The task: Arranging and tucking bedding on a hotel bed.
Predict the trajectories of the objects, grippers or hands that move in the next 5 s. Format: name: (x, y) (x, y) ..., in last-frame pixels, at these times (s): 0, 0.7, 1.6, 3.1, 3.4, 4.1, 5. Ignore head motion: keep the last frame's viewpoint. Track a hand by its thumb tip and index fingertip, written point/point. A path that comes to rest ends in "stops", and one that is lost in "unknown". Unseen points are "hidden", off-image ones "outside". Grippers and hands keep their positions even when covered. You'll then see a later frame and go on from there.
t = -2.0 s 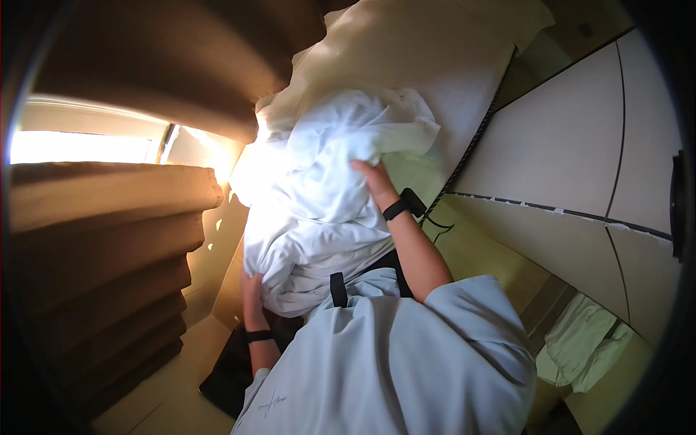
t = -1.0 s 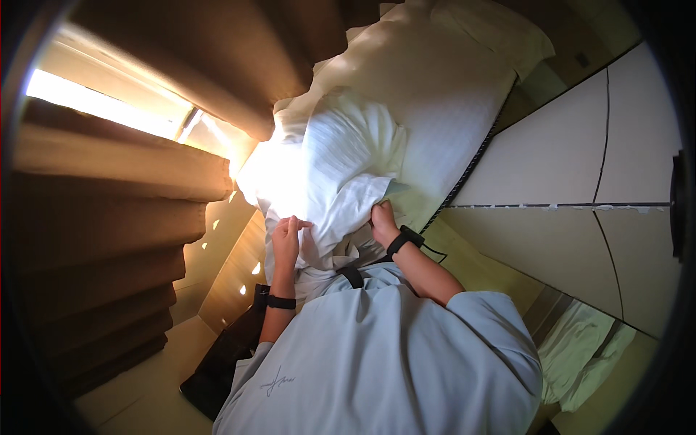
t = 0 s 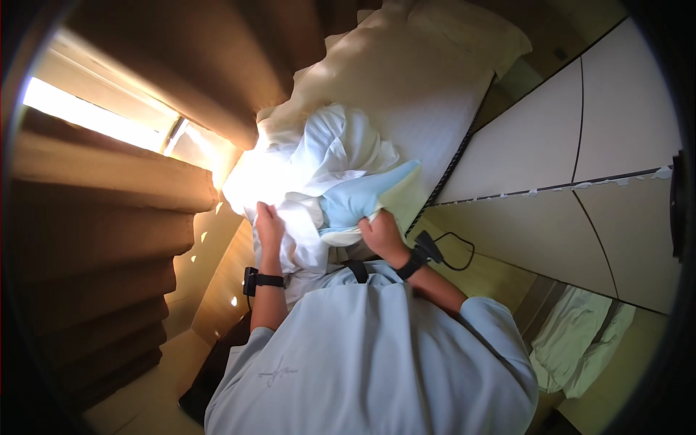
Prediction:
white duvet cover: (302, 183) (276, 201) (273, 216) (305, 218) (352, 189) (372, 185) (335, 196)
light blue quilt: (372, 198) (358, 123) (308, 176) (348, 150) (461, 74) (513, 79) (453, 73)
left hand: (271, 206)/(268, 208) (331, 211)/(320, 192) (335, 235)/(320, 208) (299, 231)/(302, 227) (310, 242)/(295, 232) (338, 242)/(332, 241) (253, 261)/(259, 258)
right hand: (362, 219)/(363, 218) (345, 110)/(343, 93) (318, 203)/(315, 203) (388, 116)/(385, 105) (567, 19)/(559, 16) outside outside

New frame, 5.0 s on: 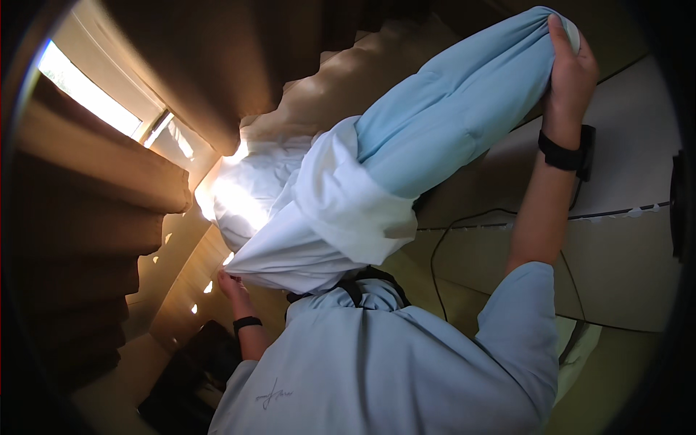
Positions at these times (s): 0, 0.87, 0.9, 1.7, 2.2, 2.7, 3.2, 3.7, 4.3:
white duvet cover: (310, 212) (301, 211) (298, 213) (309, 206) (311, 203) (312, 208) (314, 188) (305, 201) (295, 204)
light blue quilt: (451, 109) (411, 168) (408, 170) (406, 175) (399, 185) (405, 172) (410, 166) (413, 178) (413, 178)
left hand: (221, 269)/(228, 268) (254, 277)/(257, 277) (259, 280)/(259, 278) (271, 268)/(281, 270) (254, 262)/(263, 259) (242, 271)/(246, 281) (298, 256)/(303, 240) (115, 359)/(116, 356) (103, 348)/(105, 345)
right hand: (557, 18)/(550, 15) (379, 213)/(370, 204) (375, 217)/(368, 210) (344, 210)/(340, 209) (332, 262)/(328, 261) (414, 173)/(408, 162) (384, 195)/(383, 189) (382, 234)/(379, 232) (362, 255)/(361, 247)

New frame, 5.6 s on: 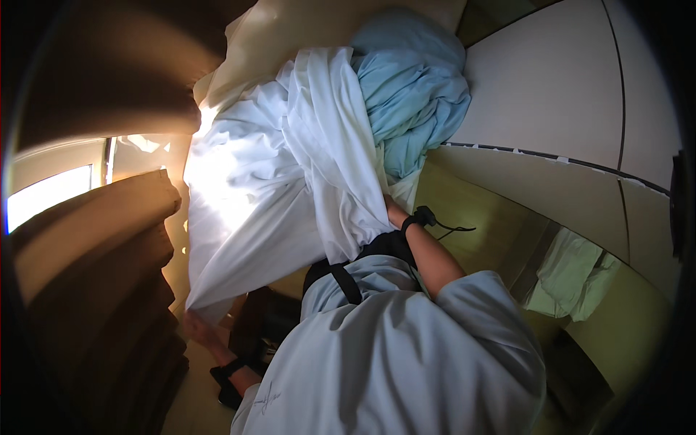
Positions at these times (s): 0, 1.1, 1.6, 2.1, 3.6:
white duvet cover: (288, 179) (286, 186) (284, 186) (276, 191) (256, 177)
light blue quilt: (411, 98) (410, 25) (369, 57) (369, 53) (387, 80)
left hand: (189, 313)/(189, 310) (194, 390)/(194, 378) (219, 363)/(227, 370) (235, 387)/(242, 396) (320, 181)/(308, 191)
right hand: (370, 203)/(369, 199) outside (357, 113)/(360, 120) (329, 97)/(340, 98) (338, 166)/(342, 180)

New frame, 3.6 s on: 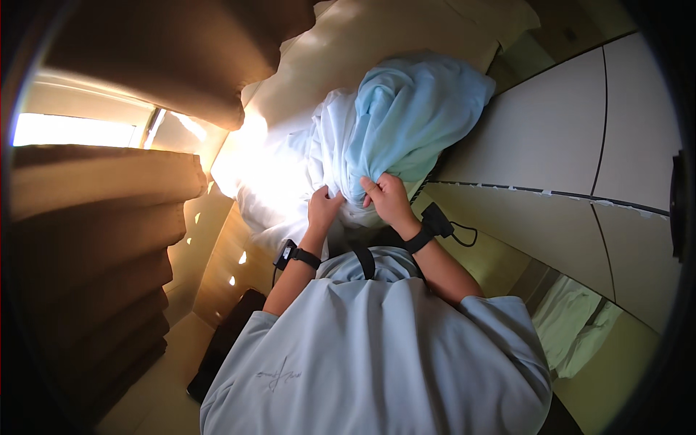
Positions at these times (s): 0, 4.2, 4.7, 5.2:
white duvet cover: (294, 174) (323, 190) (326, 191) (319, 190)
left hand: (342, 194)/(330, 201) (315, 217)/(307, 200) (278, 208)/(277, 209) (214, 274)/(217, 285)

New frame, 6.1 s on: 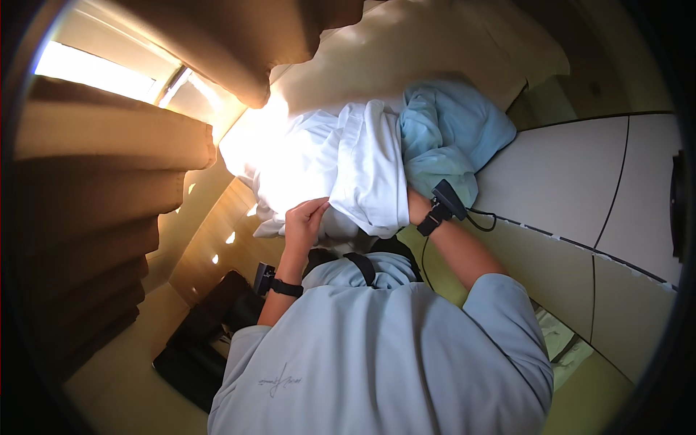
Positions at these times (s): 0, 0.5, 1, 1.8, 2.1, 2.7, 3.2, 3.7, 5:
white duvet cover: (321, 169) (315, 183) (317, 171) (310, 189) (309, 195) (352, 182) (347, 170) (339, 169) (330, 181)
light blue quilt: (451, 136) (444, 150) (439, 145) (434, 138) (431, 141) (479, 126) (457, 135) (447, 147) (436, 147)
left hand: (327, 207)/(325, 200) (244, 232)/(249, 241) (339, 231)/(342, 232) (314, 240)/(312, 227) (272, 263)/(267, 263) (241, 285)/(238, 290) (326, 222)/(317, 207) (343, 213)/(337, 205) (401, 202)/(403, 185)
right hand: (372, 203)/(365, 186) (479, 132)/(471, 124) (356, 172)/(349, 174) (373, 221)/(373, 217) (393, 203)/(373, 186) (518, 123)/(515, 113) (413, 173)/(413, 166) (429, 192)/(425, 183) (450, 178)/(451, 176)

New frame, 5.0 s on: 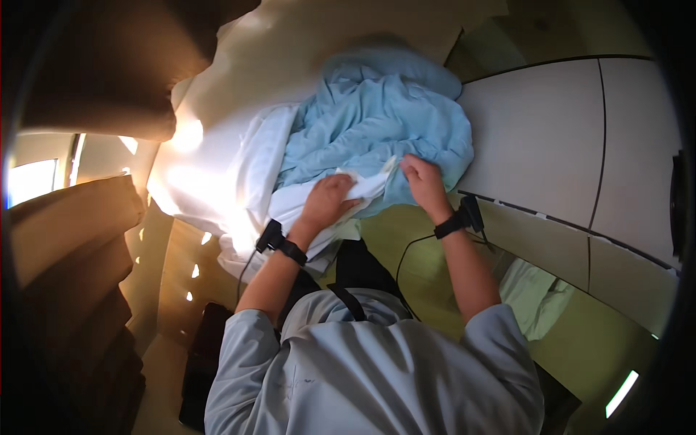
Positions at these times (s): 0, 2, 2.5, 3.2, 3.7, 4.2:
white duvet cover: (266, 201) (269, 202) (252, 214) (231, 225) (237, 208) (250, 212)
light blue quilt: (381, 130) (382, 140) (386, 140) (369, 148) (362, 142) (378, 113)
left hand: (353, 204)/(351, 183) (217, 210)/(223, 210) (176, 249)/(175, 239) (117, 278)/(123, 267) (201, 266)/(198, 262) (160, 265)/(158, 262)
right hand: (405, 164)/(406, 161) (305, 191)/(303, 185) (300, 147)/(296, 142) (400, 66)/(406, 48) (314, 168)/(309, 156) (428, 44)/(426, 31)

